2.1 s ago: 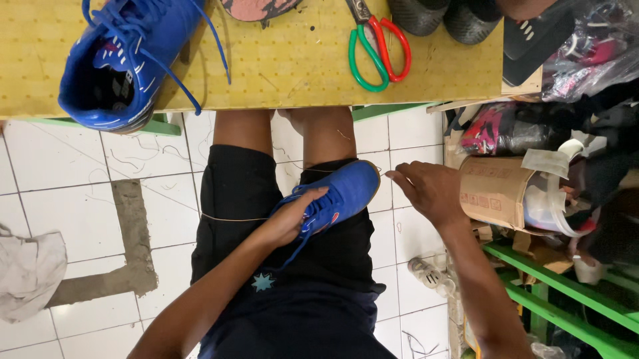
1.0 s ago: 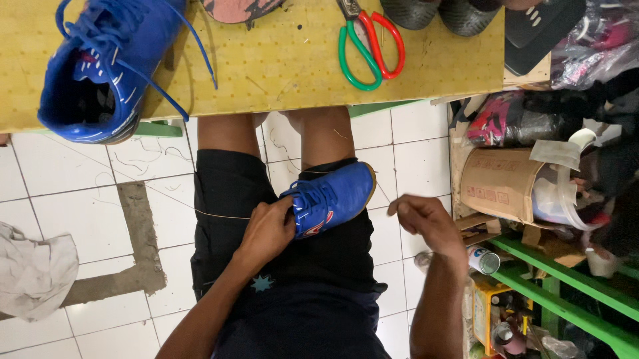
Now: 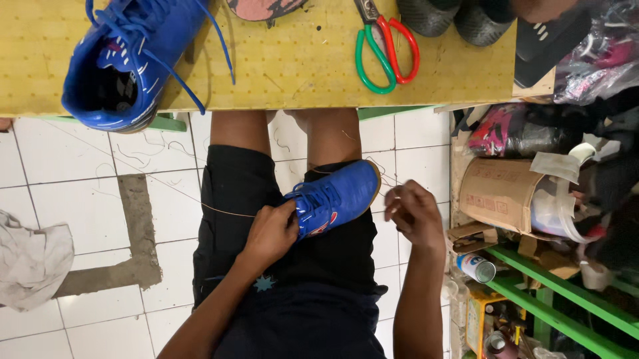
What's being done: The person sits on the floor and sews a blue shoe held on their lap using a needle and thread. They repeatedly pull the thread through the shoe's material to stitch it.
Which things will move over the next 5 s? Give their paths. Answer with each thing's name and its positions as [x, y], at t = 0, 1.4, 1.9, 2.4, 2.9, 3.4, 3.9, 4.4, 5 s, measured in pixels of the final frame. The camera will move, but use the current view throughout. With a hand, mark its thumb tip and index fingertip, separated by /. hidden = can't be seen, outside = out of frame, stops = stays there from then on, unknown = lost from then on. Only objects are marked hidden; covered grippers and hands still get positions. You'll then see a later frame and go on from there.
blue sports shoe: [333, 198] [328, 205] [329, 206] [335, 213] [331, 216] [314, 227] [315, 234] [309, 229] [314, 224]
long tan sewing thread: [228, 212] [235, 232] [238, 236] [242, 197] [245, 201] [231, 203] [230, 209] [225, 220] [227, 218]
thin sewing needle: hidden hidden hidden hidden hidden [383, 232] [368, 237] [370, 226] hidden
left hand: [295, 224]/[300, 221] [159, 253]/[147, 253] [165, 249]/[163, 244] [309, 217]/[320, 220] [311, 221]/[347, 210] [253, 227]/[326, 213] [251, 239]/[329, 215] [262, 256]/[316, 212] [299, 242]/[325, 241]
right hand: [406, 195]/[399, 203] [369, 180]/[394, 206] [371, 182]/[391, 206] [377, 200]/[399, 218] [367, 211]/[398, 219] [389, 244]/[386, 232] [378, 249]/[374, 238] [386, 243]/[374, 233] [379, 228]/[353, 203]

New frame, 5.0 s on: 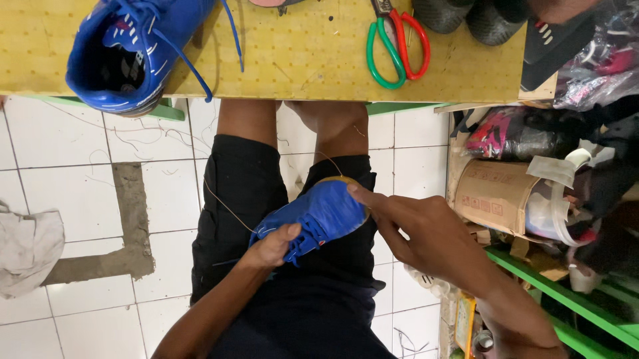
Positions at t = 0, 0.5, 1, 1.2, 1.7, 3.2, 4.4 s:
blue sports shoe: [313, 217] [321, 218] [336, 208] [339, 204] [339, 202] [338, 205] [341, 191]
long tan sewing thread: [226, 207] [231, 209] [241, 202] [241, 199] [255, 220] [241, 202] [231, 193]
left hand: [298, 234]/[323, 234] [323, 230]/[331, 235] [316, 189]/[338, 215] [299, 238]/[311, 226] [266, 229]/[269, 235] [354, 216]/[347, 222] [303, 211]/[310, 202]
right hand: [381, 222]/[357, 196] [376, 217]/[366, 210] [400, 206]/[381, 185] [405, 201]/[388, 178] [404, 194]/[404, 190] [394, 214]/[392, 198] [434, 173]/[424, 176]

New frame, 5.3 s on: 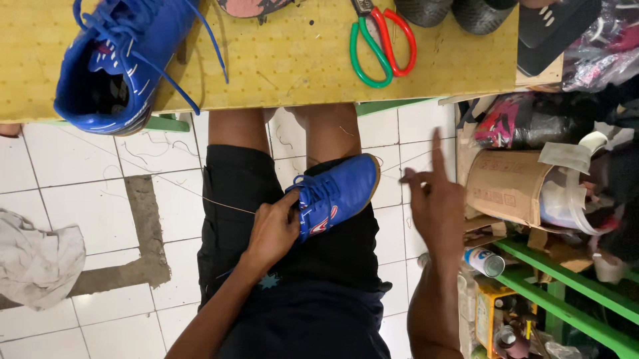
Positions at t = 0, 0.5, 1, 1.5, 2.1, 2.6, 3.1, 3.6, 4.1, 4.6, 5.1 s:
blue sports shoe: [334, 195] [331, 196] [332, 194] [327, 195] [325, 196] [324, 199] [323, 204] [317, 214] [294, 219] [293, 222] [290, 227]
long tan sewing thread: [228, 206] [225, 208] [227, 205] [251, 217] [236, 221] [235, 229] [245, 216] [235, 209] [215, 214] [214, 217] [210, 220]
left hand: [296, 220]/[305, 201] [293, 223]/[304, 206] [293, 222]/[301, 210] [215, 240]/[231, 236] [171, 252]/[161, 250] [170, 248]/[162, 255] [254, 235]/[265, 226] [269, 215]/[315, 210] [227, 217]/[298, 203] [228, 228]/[303, 202] [222, 236]/[297, 210]
right hand: [418, 174]/[451, 136] [379, 172]/[377, 155] [432, 201]/[430, 190] [364, 170]/[371, 151] [360, 165]/[390, 191] [358, 167]/[380, 190] [356, 182]/[386, 204] [346, 223]/[387, 231] [374, 181]/[371, 184] [357, 243]/[347, 229] [356, 246]/[345, 233]

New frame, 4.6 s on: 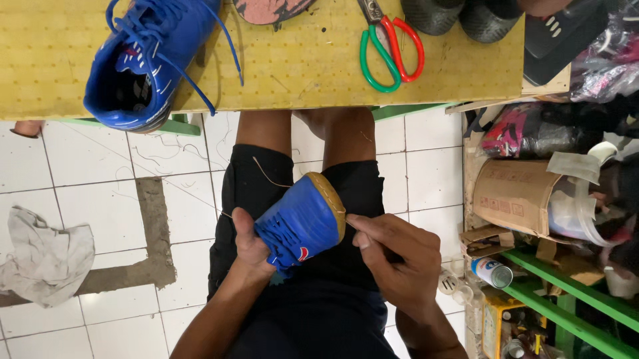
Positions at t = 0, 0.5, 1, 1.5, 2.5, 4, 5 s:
blue sports shoe: [300, 220] [297, 225] [295, 224] [292, 225] [328, 206] [342, 195] [349, 197]
long tan sewing thread: [224, 212] [220, 216] [222, 222] [220, 225] [236, 209] [269, 210] [256, 195]
thin sewing needle: [344, 213] [343, 222] [346, 222] [342, 227] [382, 195] [396, 175] [399, 181]
left hand: [237, 223]/[310, 202] [231, 230]/[304, 209] [234, 244]/[298, 204] [229, 249]/[296, 205] [339, 227]/[345, 217] [277, 221]/[282, 218] [357, 176]/[361, 190]
right hand: [363, 239]/[353, 224] [361, 241]/[351, 228] [365, 241]/[355, 228] [364, 244]/[348, 230] [383, 209]/[387, 218] [403, 184]/[397, 184] [404, 189]/[402, 196]

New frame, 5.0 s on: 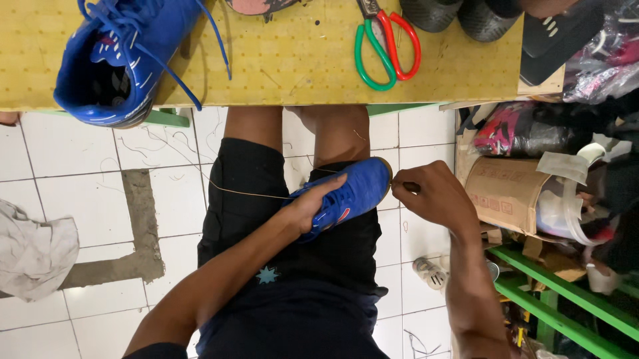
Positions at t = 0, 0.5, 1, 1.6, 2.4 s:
thin sewing needle: [392, 182] [381, 176] [387, 177] [396, 179] hidden
left hand: [349, 175]/[354, 189] [351, 187]/[348, 194] [335, 178]/[338, 195] [297, 209]/[299, 213] [297, 208]/[299, 210]
right hand: [397, 189]/[395, 197] [383, 185]/[381, 189] [393, 185]/[393, 187] [426, 195]/[415, 199] [410, 182]/[460, 151]

